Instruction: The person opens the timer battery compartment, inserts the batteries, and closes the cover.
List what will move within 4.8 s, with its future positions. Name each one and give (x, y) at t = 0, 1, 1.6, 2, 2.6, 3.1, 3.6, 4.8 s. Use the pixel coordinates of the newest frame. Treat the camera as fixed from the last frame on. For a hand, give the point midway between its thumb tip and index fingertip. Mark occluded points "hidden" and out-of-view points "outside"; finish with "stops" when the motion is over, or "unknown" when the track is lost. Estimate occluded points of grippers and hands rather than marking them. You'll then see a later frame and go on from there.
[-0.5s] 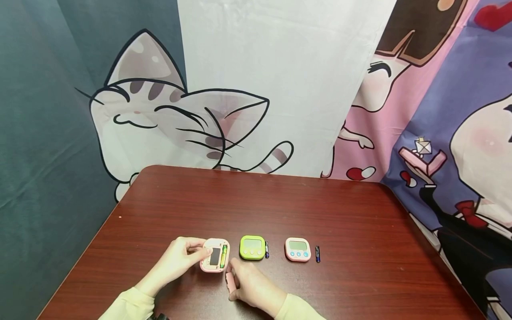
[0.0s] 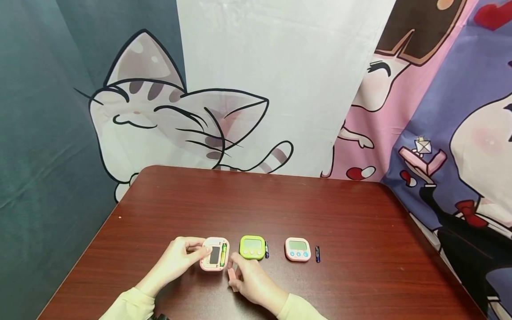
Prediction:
pink digital timer: (214, 253) (216, 255) (220, 256) (220, 256) (221, 259) (222, 259) (223, 260) (224, 256)
pink battery cover: (233, 279) (234, 256) (231, 257) (230, 257) (230, 261) (232, 260) (233, 261) hidden
left hand: (209, 248) (212, 250) (215, 252) (214, 252) (216, 254) (217, 254) stops
right hand: (227, 279) (232, 252) (228, 254) (231, 256) stops

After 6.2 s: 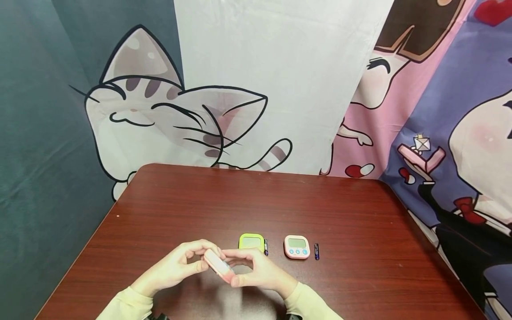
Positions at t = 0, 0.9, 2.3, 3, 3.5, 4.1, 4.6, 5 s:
pink digital timer: (219, 265) (221, 259) (217, 252) (212, 247) stops
left hand: (213, 263) (212, 255) (212, 256) (206, 251) (203, 250) (201, 250) (201, 248) (208, 247)
right hand: (223, 268) (220, 266) (218, 256) (215, 250) (213, 250) (212, 251) (211, 248) (221, 238)

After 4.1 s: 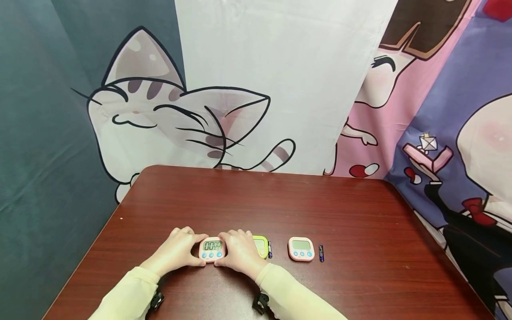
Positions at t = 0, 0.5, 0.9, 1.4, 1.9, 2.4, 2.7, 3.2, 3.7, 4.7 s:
left hand: (205, 253) (204, 251) (211, 250) (231, 249) (243, 249) (249, 250) (248, 250) (250, 251) (250, 255) (256, 243)
right hand: (216, 253) (214, 250) (225, 240) (246, 242) (257, 245) (259, 249) (259, 250) (259, 250) (259, 251) (265, 238)

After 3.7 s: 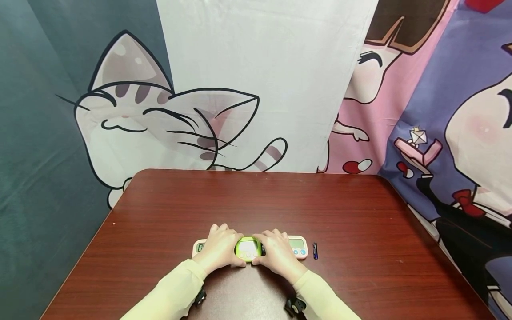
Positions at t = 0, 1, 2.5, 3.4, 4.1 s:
green digital timer: (249, 249) (253, 241) (254, 239) (255, 237) (249, 239)
left hand: (242, 255) (248, 243) (251, 240) (245, 232) (243, 240)
right hand: (252, 251) (257, 238) (259, 235) (255, 241) (249, 246)

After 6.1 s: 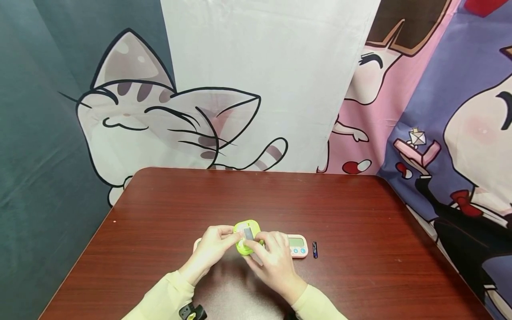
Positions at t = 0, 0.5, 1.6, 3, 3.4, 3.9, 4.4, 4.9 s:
green digital timer: (248, 236) (249, 242) (247, 250) (245, 253) (243, 254) (242, 249) stops
left hand: (242, 234) (244, 240) (243, 248) (240, 247) (239, 248) (238, 245) stops
right hand: (242, 251) (255, 235) (252, 252) (249, 255) (249, 258) (249, 251) (252, 246) (254, 250)

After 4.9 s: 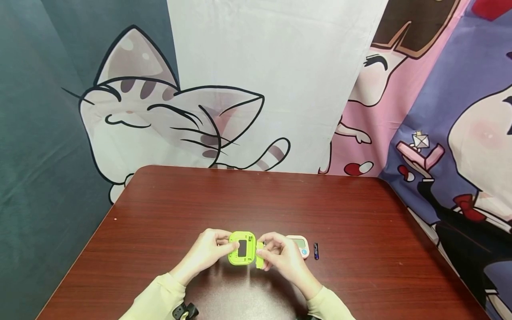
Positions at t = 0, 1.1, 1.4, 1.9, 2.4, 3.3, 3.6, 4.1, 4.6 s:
green battery cover: (260, 255) (267, 284) stops
right hand: (256, 251) (262, 282) (263, 279) (263, 279) (263, 262) (264, 247) (265, 250) (262, 249) (260, 248)

